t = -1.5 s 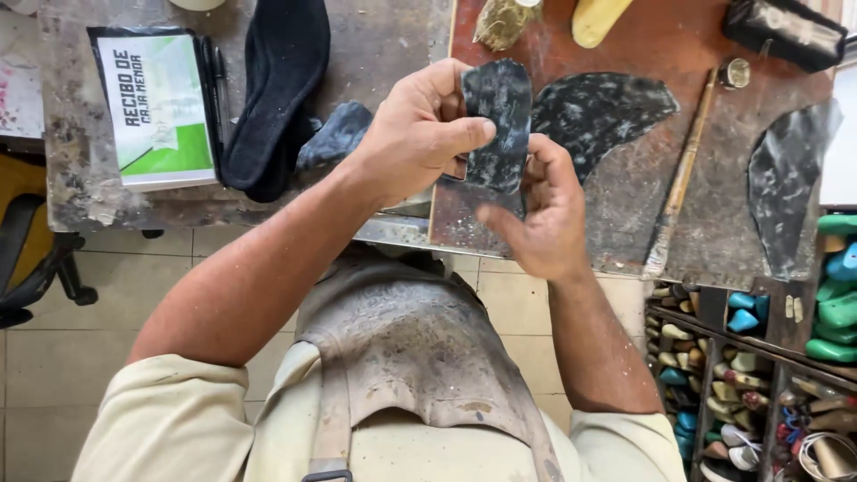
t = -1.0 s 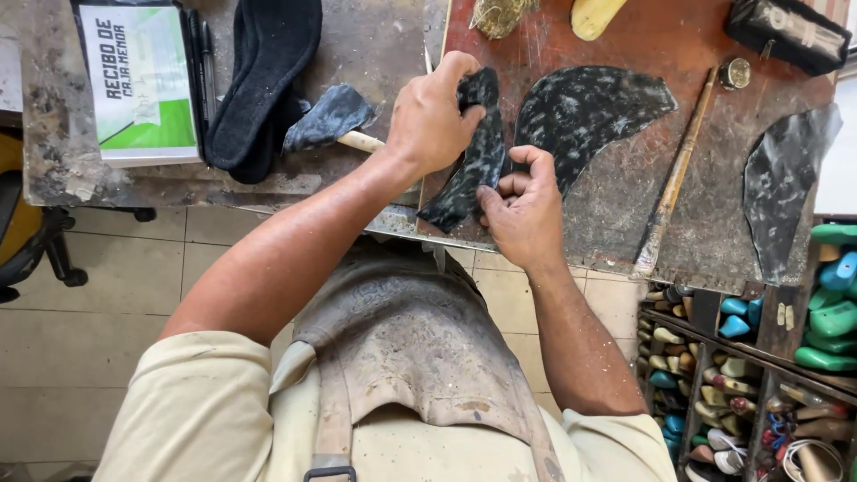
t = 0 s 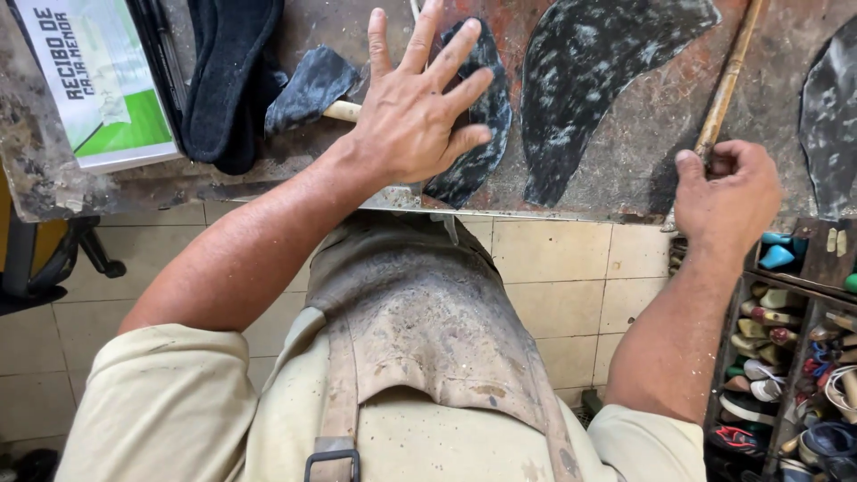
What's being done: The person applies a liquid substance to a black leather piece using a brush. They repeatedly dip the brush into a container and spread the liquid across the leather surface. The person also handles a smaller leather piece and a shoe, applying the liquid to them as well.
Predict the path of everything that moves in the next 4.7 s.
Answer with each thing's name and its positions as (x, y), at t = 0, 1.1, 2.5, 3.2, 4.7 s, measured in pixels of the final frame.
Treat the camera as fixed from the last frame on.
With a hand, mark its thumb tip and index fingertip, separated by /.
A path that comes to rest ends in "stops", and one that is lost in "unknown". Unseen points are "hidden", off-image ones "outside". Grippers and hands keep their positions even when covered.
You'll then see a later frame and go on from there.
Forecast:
narrow curved black leather strip: (491, 118) (478, 116) (473, 102) stops
long wooden glue brush: (720, 100) (826, 218) (771, 213) (801, 182) outside
left hand: (498, 136)/(490, 75) (462, 59)/(450, 21) (467, 157)/(447, 5) (478, 149)/(446, 5) outside
right hand: (685, 154)/(714, 154) (785, 226)/(835, 206) (772, 206)/(788, 194) (753, 156)/(776, 134) outside

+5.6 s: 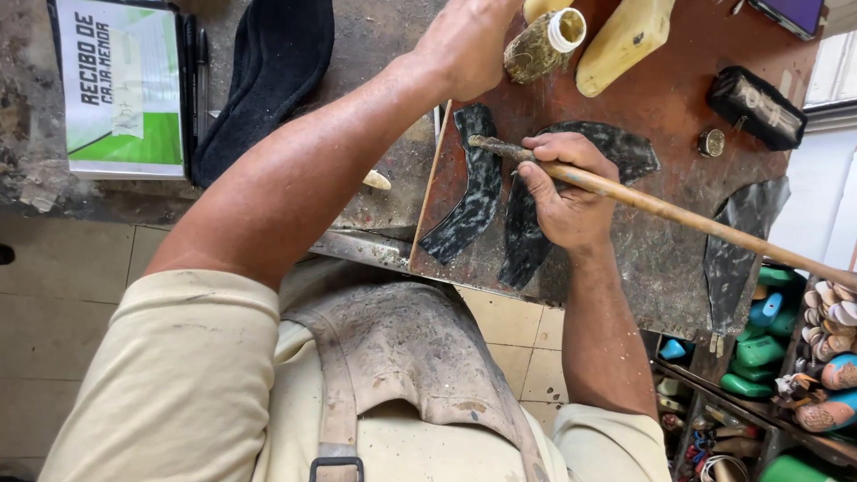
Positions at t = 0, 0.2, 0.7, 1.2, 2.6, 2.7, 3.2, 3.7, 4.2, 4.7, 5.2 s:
long wooden glue brush: (663, 209) (658, 206) (648, 160) (648, 148) (638, 119) (642, 112) (637, 144) (641, 167) (632, 256) (630, 221) (571, 386)
left hand: (479, 50)/(515, 18) (452, 88)/(492, 71) (463, 224)/(471, 216) (456, 229)/(466, 217) (444, 258)/(451, 244) (441, 261)/(448, 248) (436, 265)/(451, 249) (430, 272)/(446, 257) (421, 278)/(433, 267) (417, 279)/(431, 269) (398, 288)/(408, 285)
right hand: (520, 161)/(535, 155) (518, 154)/(529, 152) (503, 126)/(520, 123) (502, 118)/(516, 118) (502, 130)/(510, 126) (510, 141)/(516, 135) (499, 142)/(511, 138) (512, 181)/(520, 179) (500, 242)/(511, 241) (507, 179)/(522, 184) (455, 265)/(470, 270)

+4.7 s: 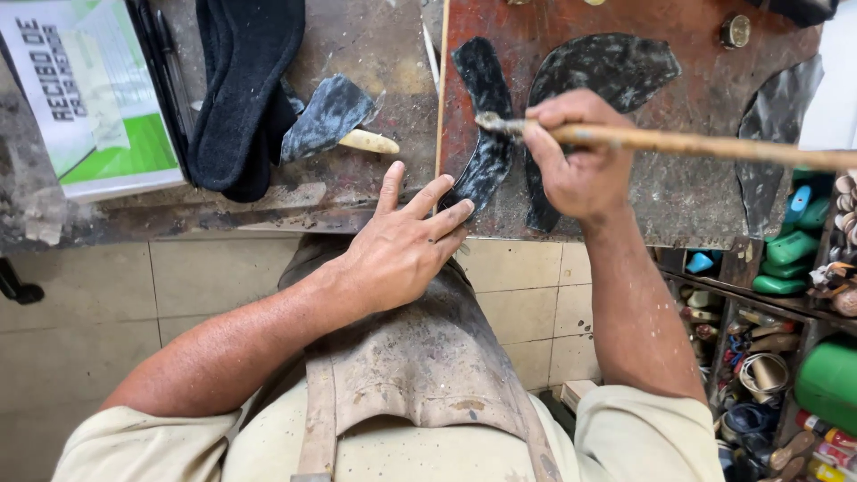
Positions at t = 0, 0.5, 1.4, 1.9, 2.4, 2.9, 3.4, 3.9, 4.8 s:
long wooden glue brush: (669, 142) (629, 326) (642, 276) (655, 251) (610, 314) (569, 237) (641, 308) (594, 260) (540, 324)
left hand: (446, 246)/(457, 232) (428, 258)/(437, 253) (430, 235)/(428, 241) (432, 238)/(427, 240) (423, 243)/(425, 242) (418, 245)/(426, 243) (417, 246)/(428, 243) (418, 247)/(426, 246) (372, 242)/(378, 255)
right hand: (525, 121)/(543, 124) (486, 224)/(501, 226) (525, 200)/(535, 212) (536, 204)/(564, 205) (536, 184)/(556, 199) (517, 130)/(533, 138) (536, 187)/(550, 201) (523, 148)/(535, 160) (471, 244)/(484, 255)

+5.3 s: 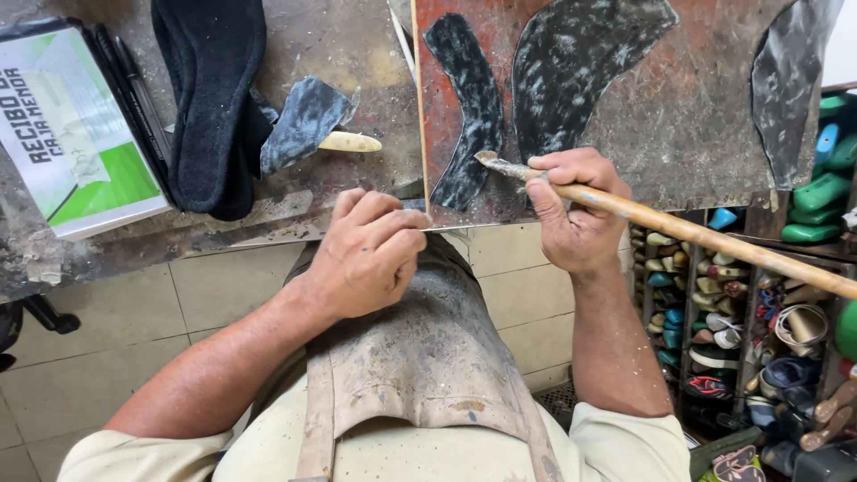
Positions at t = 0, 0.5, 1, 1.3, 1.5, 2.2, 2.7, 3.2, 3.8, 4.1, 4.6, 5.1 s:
long wooden glue brush: (663, 224) (686, 126) (694, 145) (718, 153) (729, 175) (710, 288) (655, 128) (587, 60) (642, 92) (647, 101) (803, 109) (668, 107)
left hand: (410, 238)/(418, 248) (443, 232)/(451, 236) (471, 231)/(472, 242) (333, 199)/(331, 195) (310, 143)/(317, 129) (376, 58)/(428, 24) (335, 158)/(344, 112) (248, 238)/(228, 208) (307, 242)/(293, 216) (337, 233)/(334, 207) (416, 112)/(447, 103) (434, 62)/outside
right hand: (534, 175)/(557, 183) (556, 188)/(580, 174) (575, 136)/(611, 124) (694, 172)/(679, 145) (714, 186)/(688, 173) (670, 274)/(650, 256) (498, 95)/(527, 89) (460, 24)/(470, 15) (529, 19)/(553, 18) (513, 61)/(538, 64) (739, 132)/(757, 119) (656, 143)/(689, 127)

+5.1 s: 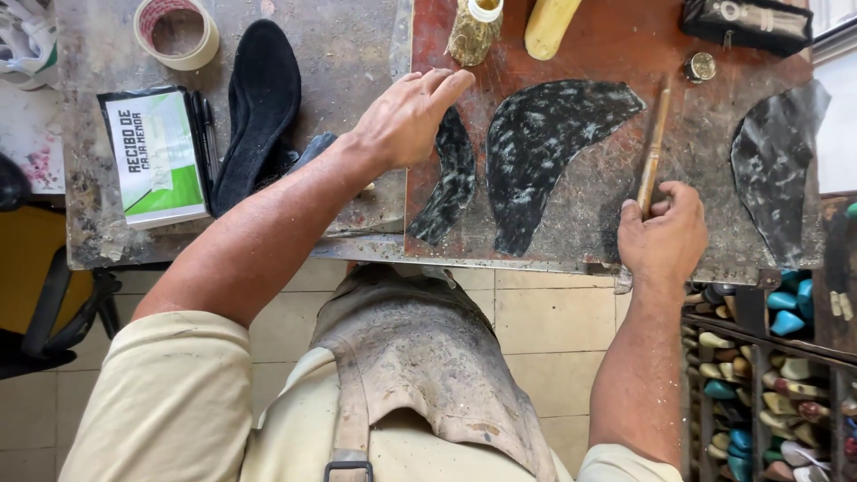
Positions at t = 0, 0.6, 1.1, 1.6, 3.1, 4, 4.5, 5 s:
narrow curved black leather strip: (455, 174) (455, 174) (455, 174) hidden (670, 205) (695, 208) stops
left hand: (422, 123)/(468, 73) (431, 93)/(458, 47) (436, 106)/(480, 52) (607, 213)/(711, 207) (631, 128)/(622, 130) (666, 114)/(660, 99) unknown
right hand: (630, 204)/(661, 192) (625, 213)/(651, 206) (599, 244)/(621, 237) (520, 325)/(563, 231) (715, 273)/(722, 279) (704, 267)/(704, 275) (686, 288)/(701, 285) (583, 254)/(587, 234)

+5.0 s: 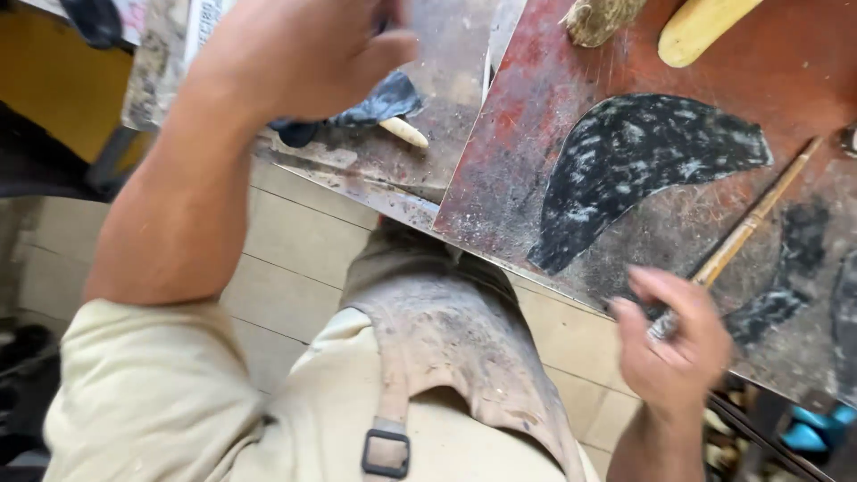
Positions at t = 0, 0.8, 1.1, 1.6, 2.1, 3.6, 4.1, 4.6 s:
stacked black shoe insoles: (295, 133) (295, 133) (295, 133) (295, 133) outside outside stops
small blue-gray leather scrap: (382, 100) (382, 100) (382, 100) (382, 100) (382, 100) (478, 165) (492, 234) (410, 179)
knife with cream handle: (403, 131) (403, 131) (403, 131) (403, 131) hidden (358, 31) outside outside
right hand: (618, 302)/(632, 282) (394, 206)/(464, 124) (408, 296)/(434, 264) (410, 300)/(422, 290) (361, 153)/(361, 114) (473, 198)/(492, 193) (483, 262)/(496, 249) (403, 194)/(423, 182)

